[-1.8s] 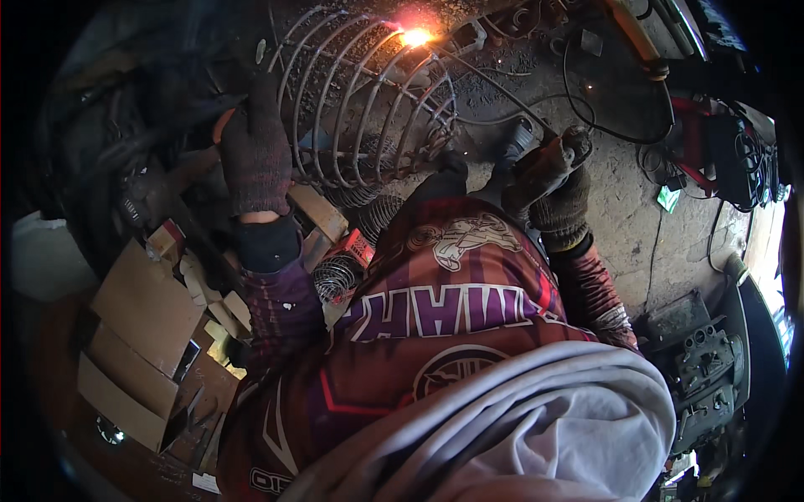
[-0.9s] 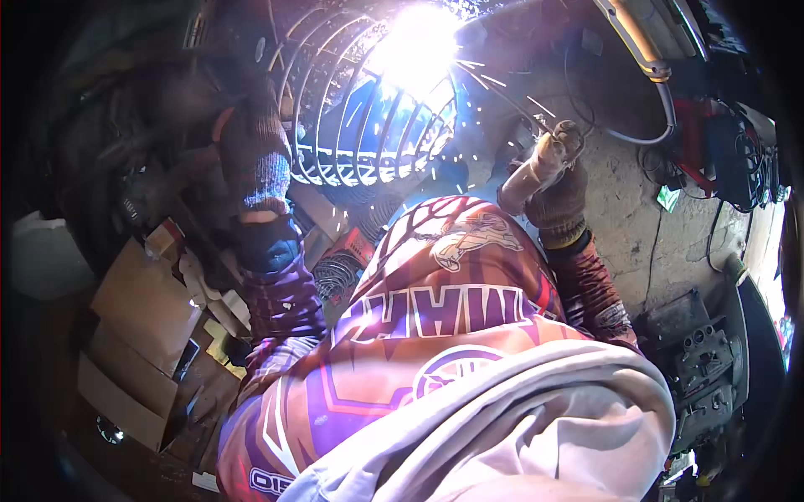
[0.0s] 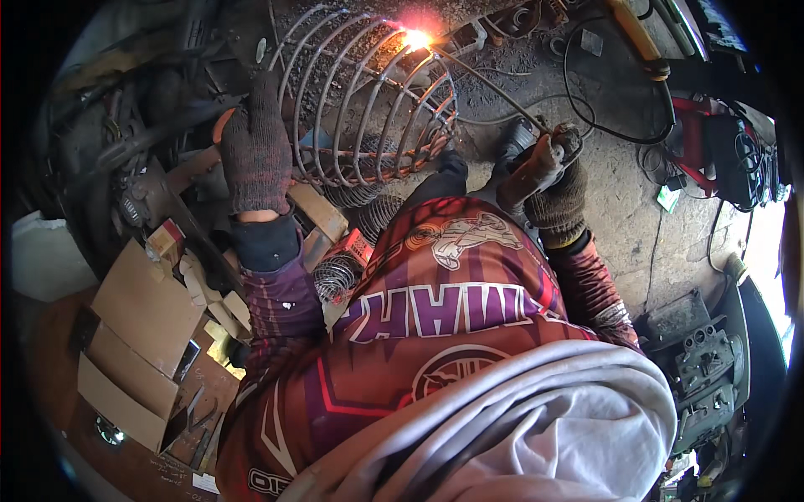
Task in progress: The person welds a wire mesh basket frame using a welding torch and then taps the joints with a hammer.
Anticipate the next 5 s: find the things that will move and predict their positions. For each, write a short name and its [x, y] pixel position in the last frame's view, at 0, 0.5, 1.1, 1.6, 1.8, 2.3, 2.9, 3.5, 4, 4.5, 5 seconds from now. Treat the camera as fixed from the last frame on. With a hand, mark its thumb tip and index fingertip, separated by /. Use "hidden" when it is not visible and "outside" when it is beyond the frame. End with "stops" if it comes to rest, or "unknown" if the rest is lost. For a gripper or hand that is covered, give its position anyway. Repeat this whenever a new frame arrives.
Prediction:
wire basket frame: [361, 98] [362, 99] [362, 96] [349, 97] [349, 102] [341, 88] stops
welding electrode holder with rod: [539, 166] [548, 168] [564, 173] [559, 176] [556, 171] [546, 162] [542, 162] [535, 171] [562, 160] [555, 154] [548, 152]
left hand: [271, 94]/[271, 87] [266, 117]/[270, 79] [274, 112]/[275, 100] [246, 111]/[264, 105] [273, 117]/[266, 106] [269, 116]/[260, 106] [263, 120]/[261, 93] [264, 116]/[255, 97] [268, 119]/[259, 94] [264, 113]/[260, 106] [250, 125]/[251, 107]
right hand: [517, 166]/[534, 135] [529, 164]/[542, 139] [542, 164]/[550, 151] [540, 163]/[545, 153] [537, 162]/[541, 152] [521, 169]/[536, 134] [518, 166]/[535, 128] [517, 173]/[527, 140] [525, 160]/[542, 133] [522, 164]/[541, 127] [527, 155]/[535, 133]

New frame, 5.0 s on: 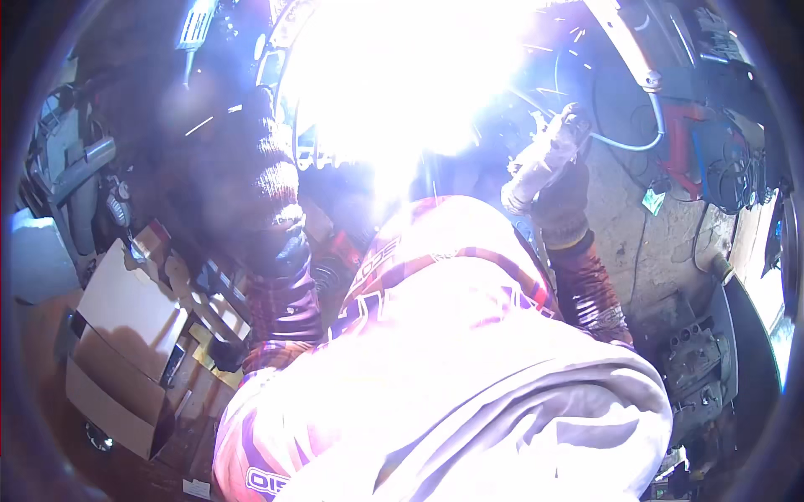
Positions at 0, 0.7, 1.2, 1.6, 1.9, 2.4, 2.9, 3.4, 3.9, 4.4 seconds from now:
left hand: [251, 117]/[253, 98] [273, 100]/[260, 86] [258, 109]/[249, 95] [271, 104]/[261, 95] [265, 102]/[260, 98] [275, 106]/[268, 88] [274, 110]/[272, 87] [261, 120]/[269, 80] [267, 115]/[264, 88] [265, 114]/[271, 86]
right hand: [525, 159]/[534, 137] [521, 173]/[534, 144] [512, 171]/[531, 136] [520, 159]/[536, 128] [536, 158]/[541, 126] [515, 171]/[532, 138] [517, 159]/[532, 133] [525, 164]/[534, 133] [513, 162]/[534, 120] [510, 162]/[525, 122]

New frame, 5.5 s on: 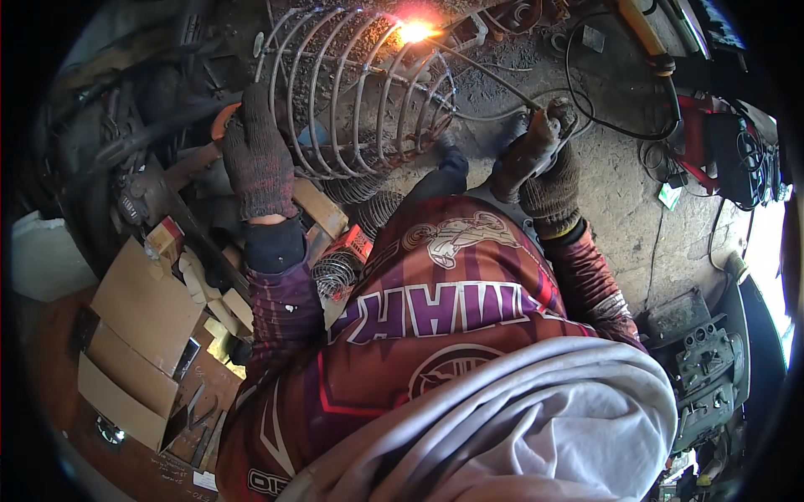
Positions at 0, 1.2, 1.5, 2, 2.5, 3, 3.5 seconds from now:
welding electrode holder with rod: [533, 148] [532, 145] [533, 145] [528, 143] [547, 142] [559, 147] [557, 150]
left hand: [262, 122]/[257, 85] [258, 122]/[262, 85] [266, 119]/[264, 79] [263, 122]/[261, 86] [262, 119]/[262, 85] [283, 111]/[276, 94] [261, 102]/[265, 95]
right hand: [515, 150]/[528, 117] [520, 154]/[530, 112] [508, 157]/[531, 112] [506, 157]/[520, 121] [519, 149]/[536, 119] [530, 152]/[538, 134] [525, 158]/[544, 118]

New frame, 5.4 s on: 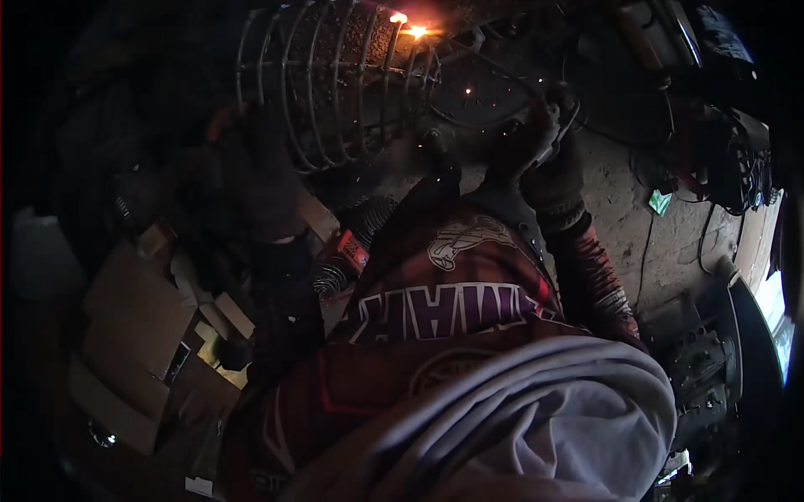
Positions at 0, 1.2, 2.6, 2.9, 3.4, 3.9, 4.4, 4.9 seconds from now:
wire basket frame: [338, 84] [345, 81] [350, 83] [361, 85] [363, 89] [365, 89] [368, 94] [371, 94]
left hand: [265, 129]/[259, 105] [272, 118]/[268, 100] [264, 119]/[265, 105] [287, 106]/[269, 95] [263, 108]/[266, 98] [285, 103]/[279, 92] [286, 112]/[276, 92] [296, 127]/[284, 84]
right hand: [507, 150]/[534, 98] [524, 139]/[546, 100] [518, 147]/[527, 115] [518, 147]/[538, 105] [513, 149]/[533, 111] [516, 143]/[536, 105] [520, 151]/[532, 116] [512, 153]/[531, 113]

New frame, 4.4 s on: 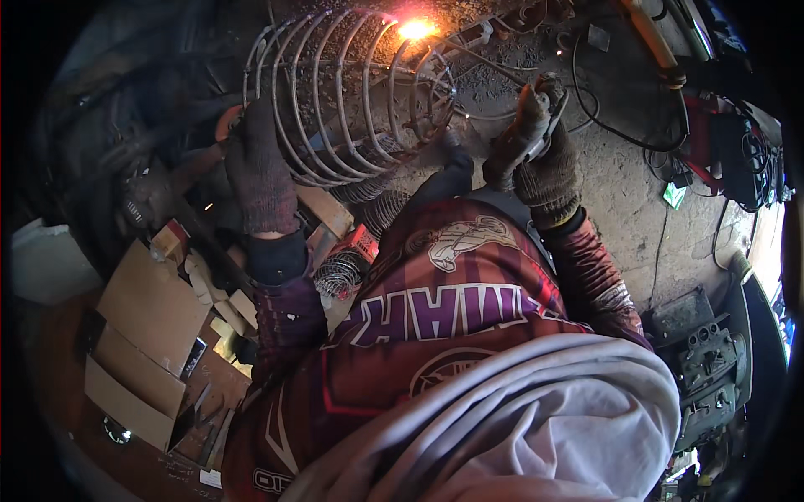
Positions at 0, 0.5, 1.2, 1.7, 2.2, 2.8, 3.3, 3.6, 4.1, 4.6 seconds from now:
wire basket frame: [349, 97] [352, 97] [353, 97] [357, 96] [359, 98] [365, 95] stops
welding electrode holder with rod: [525, 129] [522, 127] [530, 132] [528, 138] [528, 134] [537, 136] [529, 134] [529, 134] [536, 135] [543, 137]
left hand: [270, 121]/[261, 102] [282, 133]/[267, 94] [271, 131]/[271, 92] [276, 131]/[271, 94] [272, 113]/[270, 94] [279, 125]/[279, 80] [300, 129]/[275, 87] [290, 126]/[278, 89] [277, 126]/[275, 90] [293, 127]/[287, 83]
right hand: [506, 144]/[519, 107] [498, 147]/[518, 104] [508, 147]/[526, 110] [509, 152]/[526, 112] [505, 144]/[510, 108] [513, 153]/[532, 109] [512, 150]/[524, 111] [511, 147]/[526, 109] [499, 143]/[499, 113] [521, 151]/[541, 115]

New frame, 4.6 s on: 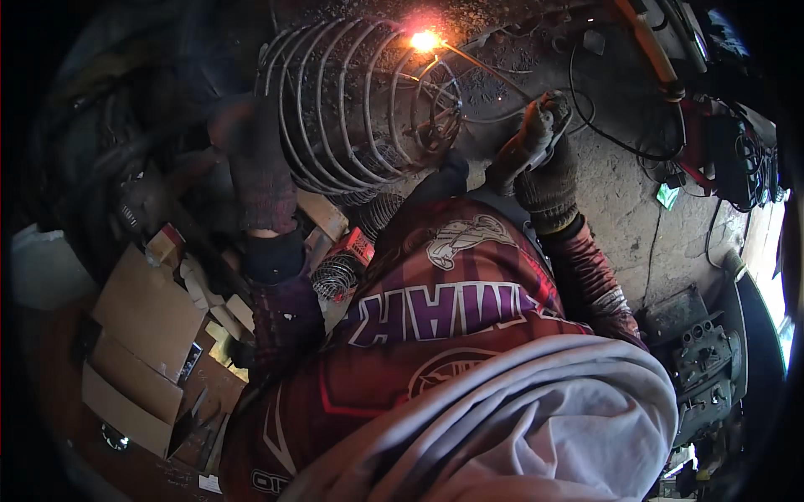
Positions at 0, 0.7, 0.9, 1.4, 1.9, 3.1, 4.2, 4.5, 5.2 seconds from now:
wire basket frame: [358, 104] [348, 95] [348, 93] [346, 94] [344, 95] [349, 94] [361, 103] [364, 106] [370, 108]
left hand: [282, 135]/[275, 92] [258, 117]/[264, 110] [259, 118]/[264, 111] [276, 136]/[257, 116] [265, 131]/[259, 108] [267, 120]/[271, 120] [284, 120]/[276, 104] [277, 111]/[287, 106] [292, 129]/[282, 103]
right hand: [507, 156]/[528, 119] [511, 163]/[528, 125] [513, 165]/[529, 127] [507, 154]/[515, 119] [520, 158]/[532, 125] [506, 154]/[526, 121] [503, 162]/[521, 123] [495, 160]/[534, 94] [508, 158]/[532, 123]

